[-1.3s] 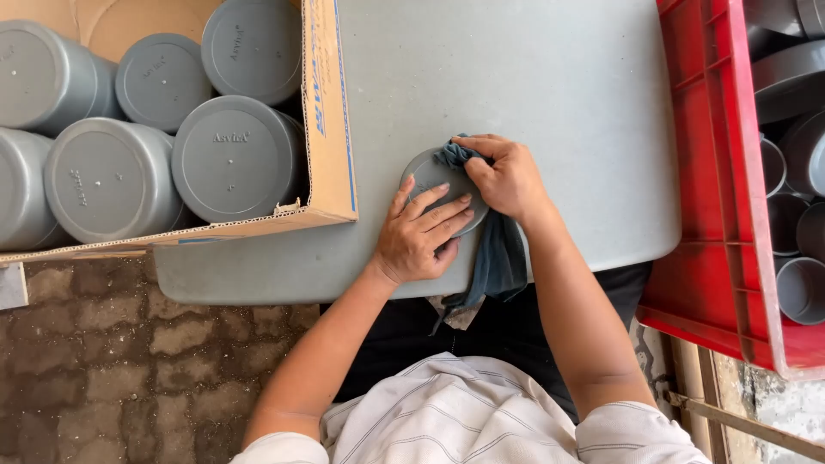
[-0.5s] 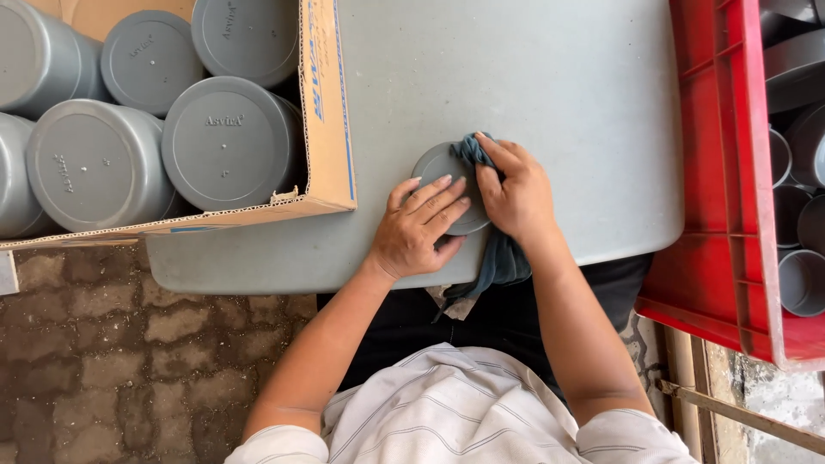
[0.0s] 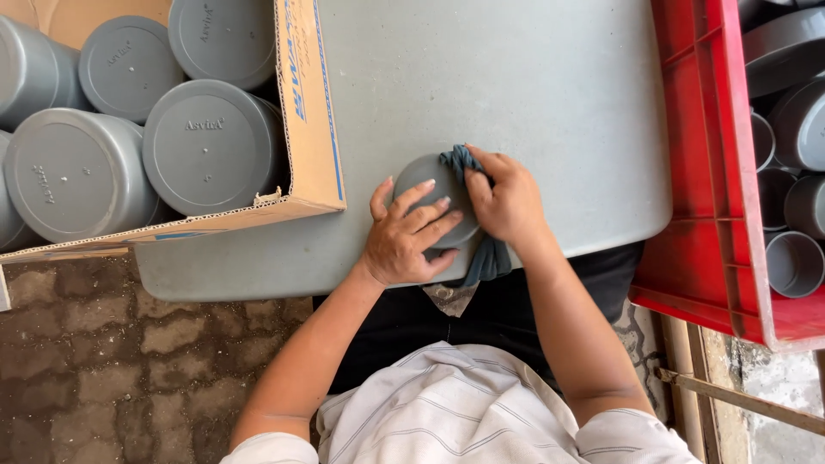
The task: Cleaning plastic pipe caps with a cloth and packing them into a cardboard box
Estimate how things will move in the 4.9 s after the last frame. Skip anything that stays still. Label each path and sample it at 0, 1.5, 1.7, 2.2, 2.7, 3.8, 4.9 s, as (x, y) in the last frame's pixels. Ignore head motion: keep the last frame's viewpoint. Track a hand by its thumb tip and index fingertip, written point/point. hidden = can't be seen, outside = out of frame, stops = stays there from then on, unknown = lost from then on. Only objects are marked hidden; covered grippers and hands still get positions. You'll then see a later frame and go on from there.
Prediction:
grey plastic pipe cap: (437, 201) (449, 208) (446, 196) (441, 204) (430, 180) (433, 204) (438, 185)
dark blue cloth: (483, 219) (488, 225) (484, 220) (485, 223) (458, 209) (443, 190) (487, 206)
left hand: (457, 245)/(460, 216) (463, 253)/(461, 226) (457, 239)/(459, 211) (458, 261)/(464, 232) (449, 222)/(421, 171) (453, 219)/(446, 161) (415, 158)/(415, 141)
right hand: (469, 173)/(465, 149) (465, 170)/(460, 144) (463, 165)/(462, 137) (463, 177)/(462, 150) (453, 227)/(460, 190) (435, 216)/(432, 183) (488, 181)/(503, 155)

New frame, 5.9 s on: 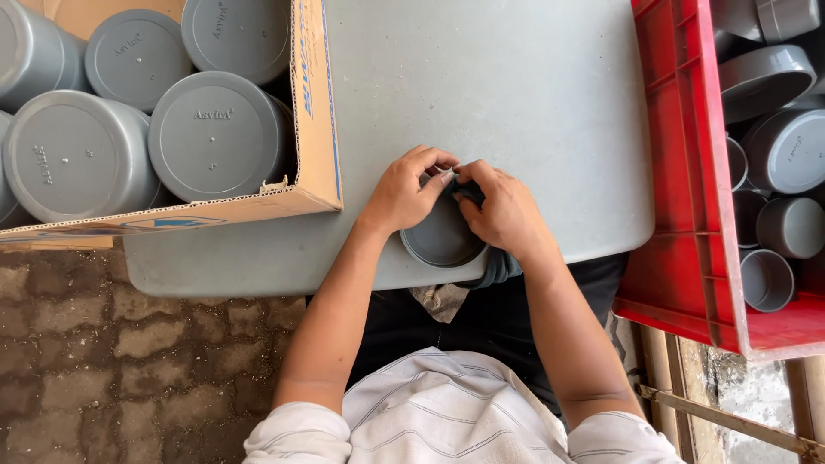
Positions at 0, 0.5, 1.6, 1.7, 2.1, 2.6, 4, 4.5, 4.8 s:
dark blue cloth: (487, 224) (485, 219) (476, 200) (474, 199) (495, 238) (499, 225) (495, 212) (488, 206) (492, 212)
left hand: (452, 174)/(458, 167) (433, 183)/(422, 183) (429, 165)/(434, 165) (418, 169)/(423, 169) (454, 179)/(461, 176) (441, 182)/(448, 183) (436, 179)/(439, 183) (426, 176)/(433, 172) (453, 170)/(457, 176)
right hand: (465, 199)/(465, 181) (474, 212)/(479, 200) (464, 188)/(471, 182) (467, 198)/(475, 194) (459, 202)/(460, 193) (475, 211)/(483, 208) (462, 201)/(475, 194) (470, 196)/(487, 188) (463, 193)/(470, 181)

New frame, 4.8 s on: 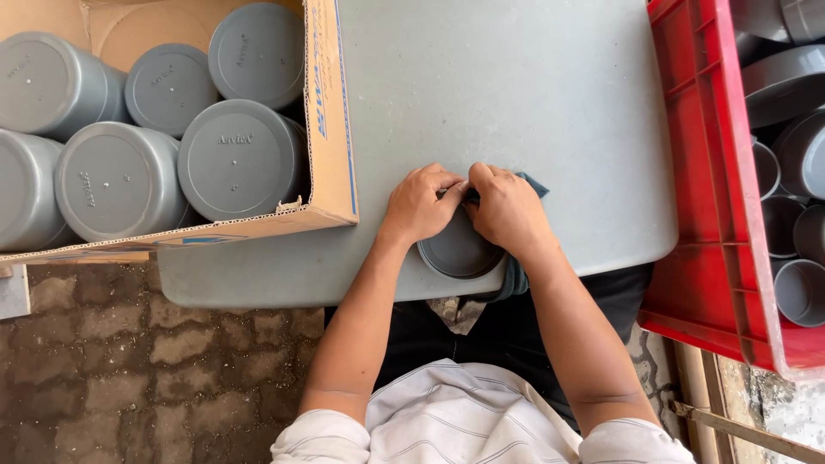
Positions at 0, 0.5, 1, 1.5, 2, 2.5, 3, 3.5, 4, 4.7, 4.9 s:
grey plastic pipe cap: (462, 233) (462, 241) (455, 226) (457, 213) (457, 223) (461, 229) (462, 214) (460, 216) (459, 229) (451, 237) (448, 238)
dark blue cloth: (505, 224) (507, 227) (500, 216) (502, 201) (507, 213) (508, 218) (508, 208) (504, 210) (507, 217) (497, 217) (496, 216)
left hand: (464, 185)/(468, 190) (443, 194)/(442, 201) (433, 180)/(436, 179) (446, 167)/(453, 167) (455, 178)/(460, 173) (453, 188)/(446, 186) (434, 176)/(444, 169) (443, 175)/(454, 169) (461, 189)/(462, 180) (444, 182)/(461, 179) (445, 187)/(458, 184)
right hand: (475, 206)/(482, 194) (479, 216)/(492, 210) (478, 207)/(494, 201) (471, 186)/(484, 176) (463, 196)/(477, 185) (473, 204)/(491, 194) (478, 198)/(498, 191) (468, 187)/(482, 177) (469, 203)/(485, 193) (462, 211)/(472, 196) (465, 207)/(477, 200)

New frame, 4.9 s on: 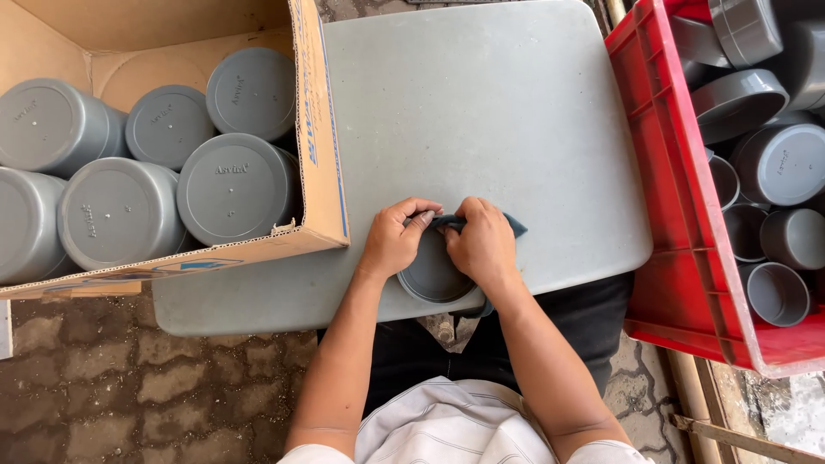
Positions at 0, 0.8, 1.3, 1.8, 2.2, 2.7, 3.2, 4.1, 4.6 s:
grey plastic pipe cap: (436, 259) (449, 237) (451, 236) (448, 237) (447, 246) (444, 238) (440, 245) (441, 243) (443, 235)
dark blue cloth: (481, 237) (494, 232) (457, 234) (463, 228) (475, 241) (463, 245) (467, 239) (465, 235) (455, 238)
left hand: (430, 212)/(442, 208) (428, 200)/(439, 196) (426, 209)/(437, 198) (420, 208)/(432, 200) (427, 211)/(431, 201) (417, 207)/(426, 197) (436, 209)/(441, 199) (429, 207)/(424, 203) (419, 199)/(431, 192)
right hand: (451, 230)/(462, 222) (493, 226)/(496, 219) (433, 269)/(443, 246) (404, 271)/(446, 220) (402, 296)/(423, 241) (397, 282)/(452, 230) (401, 318)/(412, 262) (393, 296)/(416, 234) (390, 281)/(448, 229)

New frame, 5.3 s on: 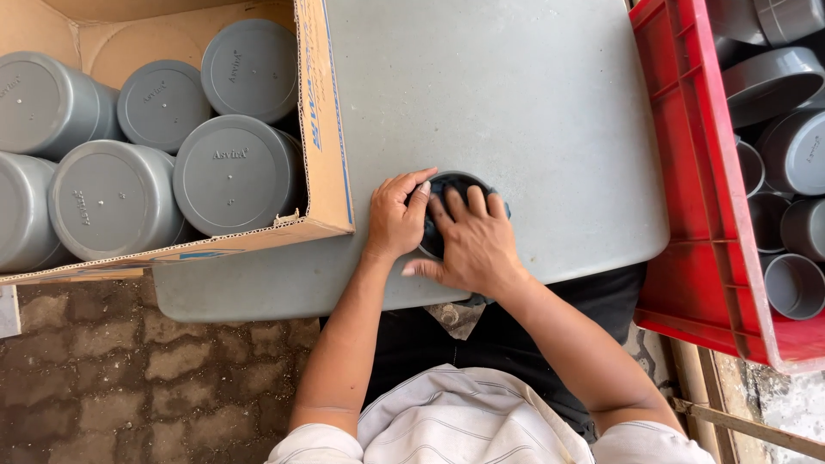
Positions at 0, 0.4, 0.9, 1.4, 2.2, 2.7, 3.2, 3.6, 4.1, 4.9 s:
grey plastic pipe cap: (455, 215) (454, 215) (453, 214) (438, 222) (449, 220) (449, 212) (455, 221) (448, 223) (453, 221) (455, 221)
dark blue cloth: (458, 213) (466, 230) (459, 229) (438, 232) (446, 228) (455, 211) (463, 224) (458, 215) (463, 216) (463, 242)
left hand: (426, 183)/(438, 172) (425, 182)/(436, 171) (420, 183)/(431, 170) (435, 170)/(445, 170) (435, 182)/(425, 186) (432, 174)/(444, 167) (439, 184)/(432, 184) (438, 186)/(454, 172) (441, 186)/(440, 177) (425, 183)/(438, 175)
right hand: (404, 278)/(434, 202) (407, 295)/(459, 226) (429, 288)/(463, 218) (394, 300)/(416, 214) (394, 278)/(448, 217) (397, 273)/(449, 201) (406, 296)/(446, 217) (386, 281)/(430, 203) (407, 288)/(453, 211) (402, 297)/(458, 241)

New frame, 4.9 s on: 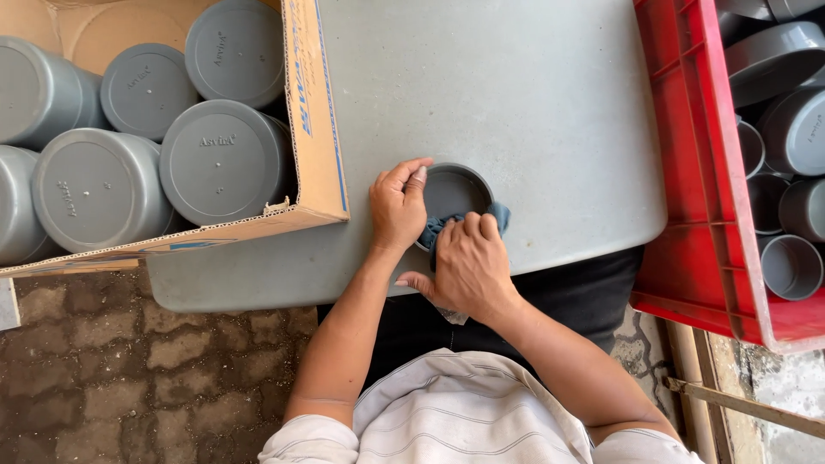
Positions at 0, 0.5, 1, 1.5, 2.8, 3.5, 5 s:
dark blue cloth: (458, 228) (443, 222) (460, 220) (455, 216) (461, 208) (454, 216) (459, 217)
left hand: (419, 169)/(432, 161) (434, 159)/(442, 161) (414, 165)/(428, 159) (426, 163)/(446, 159) (438, 164)/(426, 171) (424, 162)/(438, 156) (420, 161)/(431, 152)
right hand: (397, 284)/(452, 228) (394, 299)/(412, 228) (391, 283)/(452, 220) (400, 285)/(449, 213) (388, 275)/(427, 194) (398, 262)/(457, 203) (398, 263)/(455, 210)

